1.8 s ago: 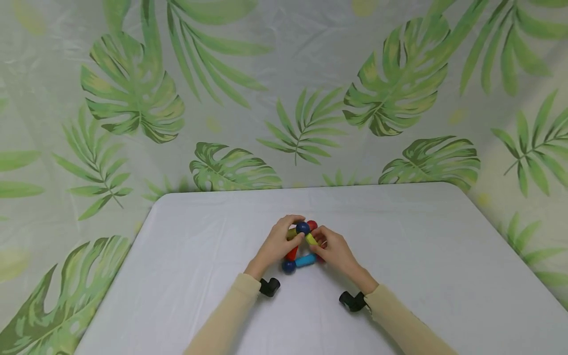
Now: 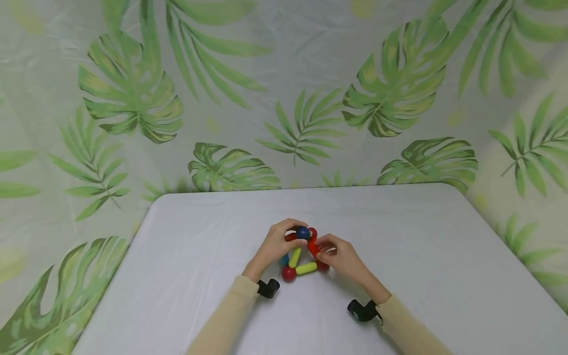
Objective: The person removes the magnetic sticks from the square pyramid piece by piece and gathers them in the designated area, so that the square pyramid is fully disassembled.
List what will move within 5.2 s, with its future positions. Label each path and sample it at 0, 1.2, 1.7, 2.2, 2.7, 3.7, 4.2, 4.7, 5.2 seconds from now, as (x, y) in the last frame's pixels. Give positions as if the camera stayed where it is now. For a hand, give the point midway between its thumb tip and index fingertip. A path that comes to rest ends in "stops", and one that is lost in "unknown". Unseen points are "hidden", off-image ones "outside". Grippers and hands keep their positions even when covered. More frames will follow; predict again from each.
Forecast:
dark blue ball: (303, 234) (289, 209) (293, 209) stops
red magnetic stick: (291, 237) (294, 239) (294, 239) (294, 239) (289, 230) (265, 219) (252, 213) stops
yellow magnetic stick: (295, 257) (295, 258) (295, 258) (295, 258) (295, 258) (295, 258) (295, 258) (271, 234) (252, 220)
left hand: (310, 233) (295, 208) (296, 207) (298, 233) (297, 230) (270, 220) (301, 257) (275, 235) (252, 217)

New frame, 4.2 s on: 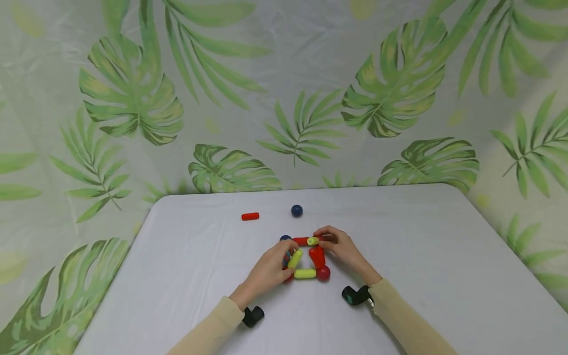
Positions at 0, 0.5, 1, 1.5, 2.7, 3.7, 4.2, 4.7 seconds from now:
yellow magnetic stick: (295, 259) (271, 236) (252, 221) stops
yellow magnetic stick: (312, 241) (312, 241) (312, 241) (312, 241) (254, 225) stops
red magnetic stick: (315, 257) (315, 257) (315, 257) (315, 257) (315, 257) (299, 251) (257, 229) (256, 227)
left hand: (301, 258) (275, 236) (252, 219) (297, 230) (251, 224) (299, 250) (256, 226) (257, 224)

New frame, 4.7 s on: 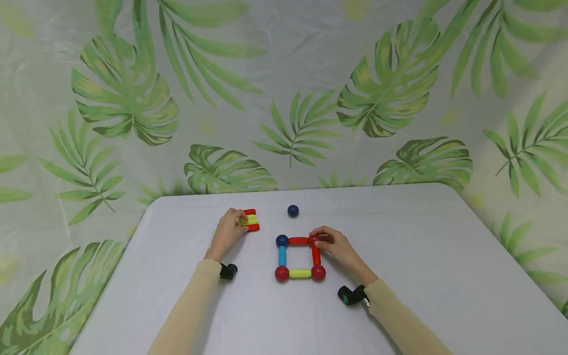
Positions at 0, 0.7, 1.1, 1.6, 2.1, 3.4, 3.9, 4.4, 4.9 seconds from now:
dark blue ball: (281, 241) (282, 241) (277, 220) (281, 211) stops
red magnetic stick: (298, 241) (298, 241) (298, 241) (298, 241) (298, 242) (250, 231) stops
light blue magnetic stick: (282, 256) (282, 256) (282, 256) (282, 256) (282, 256) (282, 256) (282, 258) (254, 241) (251, 239)
left hand: (254, 224) (292, 241) (286, 219) (288, 208) (300, 239) (253, 229) (289, 254) (255, 239) (271, 248)

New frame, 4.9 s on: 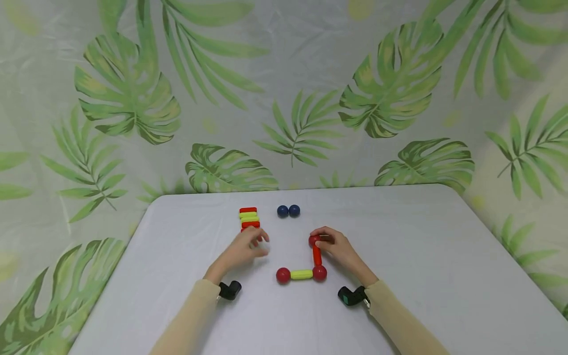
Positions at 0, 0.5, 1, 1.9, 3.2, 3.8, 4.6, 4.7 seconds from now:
red ball: (283, 275) (282, 269) (286, 219) stops
red ball: (319, 273) (319, 273) (319, 273) (319, 273) (296, 268) (285, 238) (277, 219) (277, 219)
red ball: (314, 241) (314, 241) (314, 241) (314, 241) (319, 245) (323, 252) stops
yellow magnetic stick: (302, 275) (302, 275) (302, 275) (302, 274) hidden (246, 242) stops
left hand: (272, 247) (293, 269) (290, 218) (309, 274) (280, 246) (294, 240) (284, 217) (293, 228)
right hand: (317, 238) (317, 238) (317, 238) (317, 237) (320, 242) (321, 250) stops

